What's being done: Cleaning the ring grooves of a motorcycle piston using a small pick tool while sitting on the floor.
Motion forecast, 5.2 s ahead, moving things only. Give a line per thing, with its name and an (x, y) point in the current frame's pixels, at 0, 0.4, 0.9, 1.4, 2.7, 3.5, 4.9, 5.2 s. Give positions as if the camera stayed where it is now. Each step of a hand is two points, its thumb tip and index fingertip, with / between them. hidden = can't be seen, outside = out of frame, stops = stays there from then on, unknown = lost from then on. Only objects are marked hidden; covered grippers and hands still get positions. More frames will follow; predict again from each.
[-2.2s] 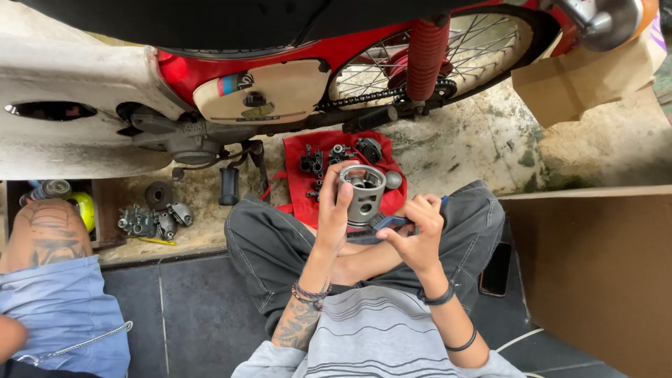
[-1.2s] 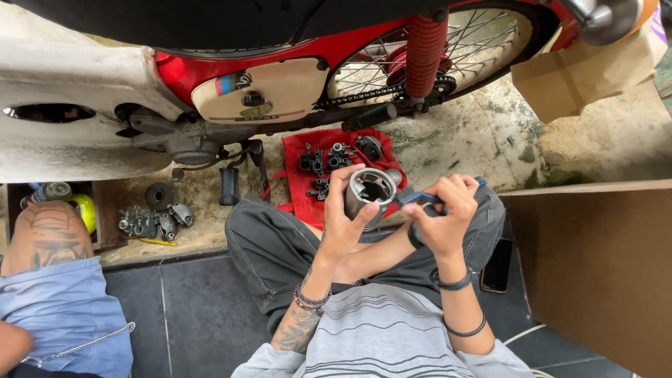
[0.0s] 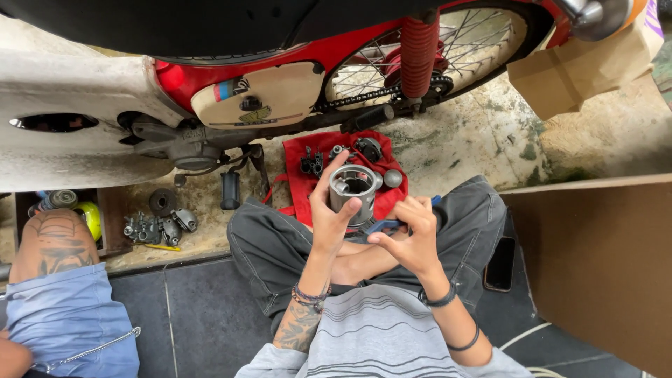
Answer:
silver metal piston: (353, 192) (359, 200) (364, 206) (360, 205) (366, 205) (354, 200) (362, 208) (363, 206)
blue-handled cleaning brush: (401, 217) (416, 203) (426, 199) (419, 202) (423, 194) (410, 202) (424, 201) (426, 201)
left hand: (358, 202)/(344, 152) (379, 208)/(367, 170) (364, 202)/(364, 162) (364, 197)/(375, 171) (356, 187)/(378, 173) (363, 206)/(358, 167) (350, 199)/(369, 174) (351, 200)/(366, 172)
right hand: (362, 239)/(388, 232) (379, 222)/(404, 215) (391, 214)/(415, 211) (385, 223)/(410, 214) (392, 212)/(415, 209) (372, 224)/(399, 214) (383, 225)/(409, 213) (384, 226)/(411, 216)

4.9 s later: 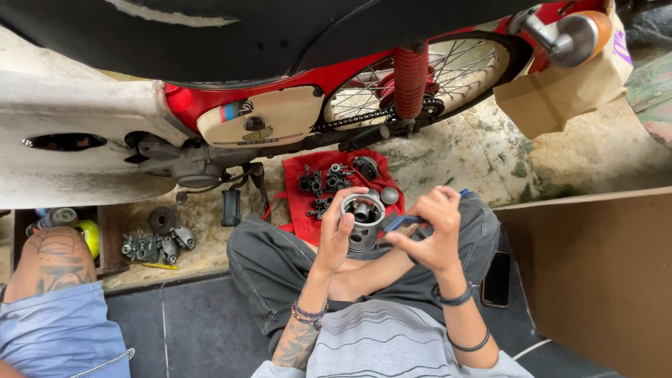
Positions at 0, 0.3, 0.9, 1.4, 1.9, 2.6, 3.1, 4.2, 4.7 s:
blue-handled cleaning brush: (420, 214) (422, 214) (412, 221) (408, 231) (413, 223) (423, 212) (415, 217) (410, 223) (407, 224)
left hand: (350, 212)/(367, 189) (351, 213)/(365, 186) (335, 210)/(362, 187) (333, 206)/(365, 186) (328, 206)/(386, 198) (340, 208)/(374, 193) (342, 211)/(371, 192) (340, 203)/(367, 187) (337, 200)/(364, 186)
right hand: (382, 237)/(407, 226) (383, 239)/(409, 229) (378, 246)/(402, 235) (369, 264)/(397, 248) (387, 250)/(404, 238) (389, 232)/(410, 226) (389, 236)/(405, 230) (375, 242)/(399, 237) (371, 243)/(396, 237)

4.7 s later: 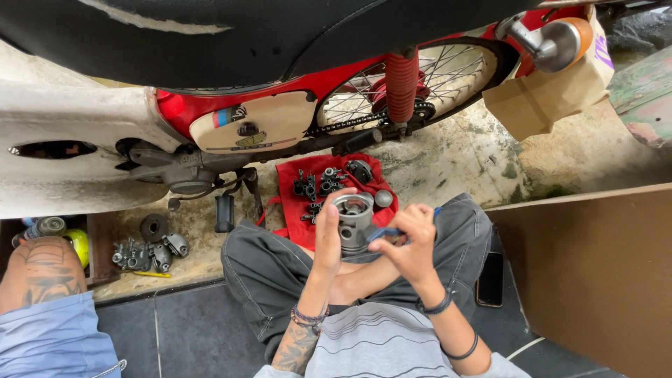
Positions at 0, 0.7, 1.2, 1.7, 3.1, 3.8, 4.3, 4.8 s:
silver metal piston: (353, 220) (351, 221) (340, 218) (339, 218) (344, 215) (339, 213) (335, 210) (332, 211)
blue-handled cleaning brush: (401, 227) (385, 242) (378, 236) (380, 234) (385, 232) (379, 236) (377, 241) (374, 244)
left hand: (332, 204)/(358, 190) (341, 213)/(356, 198) (327, 209)/(346, 187) (324, 206)/(340, 184) (339, 212)/(344, 187) (331, 212)/(335, 188) (329, 209)/(328, 184) (326, 209)/(327, 189)
right hand: (366, 246)/(391, 240) (393, 243)/(384, 227) (385, 237)/(373, 223) (390, 237)/(377, 224) (374, 232)/(381, 228) (371, 233)/(376, 230) (365, 240)/(372, 236) (360, 242)/(366, 238)

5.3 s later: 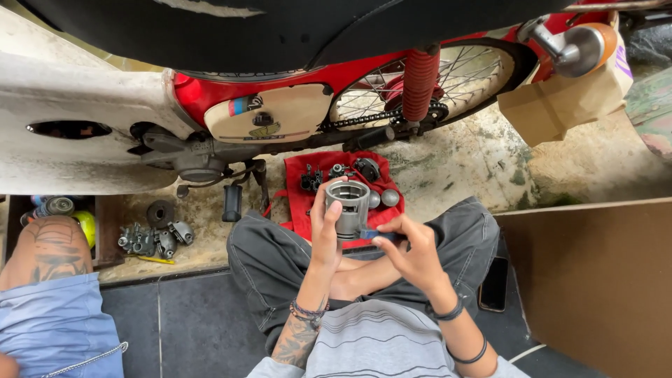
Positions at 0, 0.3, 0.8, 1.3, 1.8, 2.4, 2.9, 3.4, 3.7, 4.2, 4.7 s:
silver metal piston: (349, 208) (355, 211) (360, 211) (365, 214) (362, 214) (355, 212) (356, 222) (362, 234) (365, 231) (371, 225) (364, 221)
blue-handled cleaning brush: (387, 235) (406, 223) (418, 210) (417, 223) (424, 214) (408, 227) (427, 215) (426, 218) (430, 217) (429, 227) (409, 242)
left hand: (340, 201)/(346, 184) (351, 205)/(356, 179) (357, 218)/(356, 179) (370, 229)/(359, 182) (370, 229)/(354, 182) (355, 222)/(346, 182) (346, 233)/(352, 189) (346, 238)/(371, 205) (355, 241)/(368, 199) (379, 240)/(371, 193) (341, 208)/(354, 186)
right hand: (374, 238)/(379, 229) (379, 253)/(394, 224) (379, 234)/(405, 217) (370, 263)/(399, 242) (378, 245)/(410, 231) (358, 258)/(388, 248) (378, 244)/(409, 234) (380, 258)/(408, 243) (385, 251)/(412, 240) (373, 264)/(407, 255) (400, 241)/(407, 241)

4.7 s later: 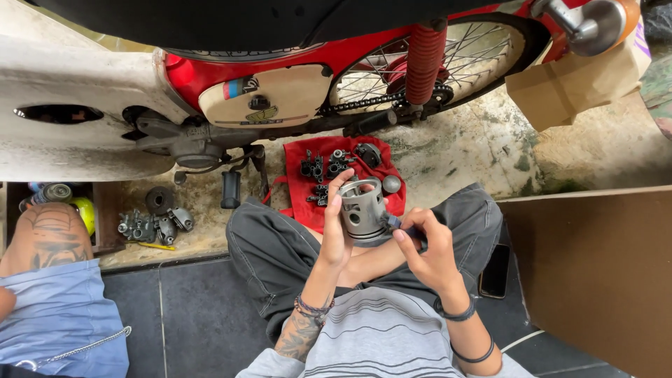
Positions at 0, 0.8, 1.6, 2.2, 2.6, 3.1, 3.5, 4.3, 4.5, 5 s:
blue-handled cleaning brush: (408, 229) (415, 213) (405, 226) (423, 219) (421, 218) (419, 218) (409, 219) (428, 206) (425, 216) (424, 209)
left hand: (339, 194)/(353, 171) (369, 214)/(371, 181) (355, 203)/(359, 177) (343, 199)/(365, 174) (343, 200)/(369, 175) (336, 197)/(362, 182) (365, 203)/(363, 179) (370, 212)/(358, 178) (356, 203)/(360, 173) (371, 221)/(374, 179)
right hand: (399, 228)/(407, 228) (409, 211)/(415, 194) (414, 221)/(414, 199) (379, 253)/(414, 221) (377, 255)/(407, 225) (431, 202)/(415, 199) (364, 257)/(386, 226) (388, 229)/(411, 216) (372, 251)/(399, 233) (376, 245)/(400, 224)

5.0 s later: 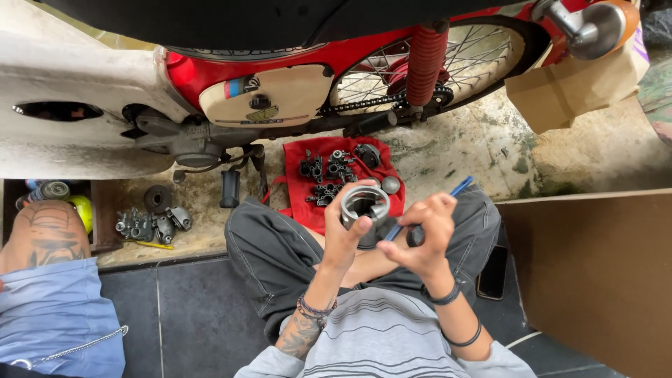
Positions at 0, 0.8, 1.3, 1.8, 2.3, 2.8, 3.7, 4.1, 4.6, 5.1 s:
silver metal piston: (365, 213) (375, 218) (372, 214) (372, 213) (371, 209) (369, 207) (362, 209) (369, 215) (363, 211) (362, 195)
blue-handled cleaning brush: (424, 211) (435, 203) (433, 207) (430, 215) (423, 221) (420, 219) (416, 217) (423, 210) (421, 214) (405, 215)
left hand: (371, 222)/(375, 180) (385, 225)/(384, 190) (377, 216)/(385, 181) (371, 213)/(380, 181) (366, 210)/(372, 176) (367, 204)/(373, 174) (358, 203)/(368, 175) (363, 211)/(376, 180) (358, 211)/(370, 175) (337, 179)/(363, 178)
right hand: (376, 246)/(400, 225) (396, 233)/(419, 214) (390, 235)/(410, 219) (385, 243)/(407, 227) (381, 245)/(404, 232) (379, 241)/(402, 230) (376, 241)/(398, 228) (388, 236)/(405, 219) (381, 240)/(401, 226) (404, 219)/(406, 213)

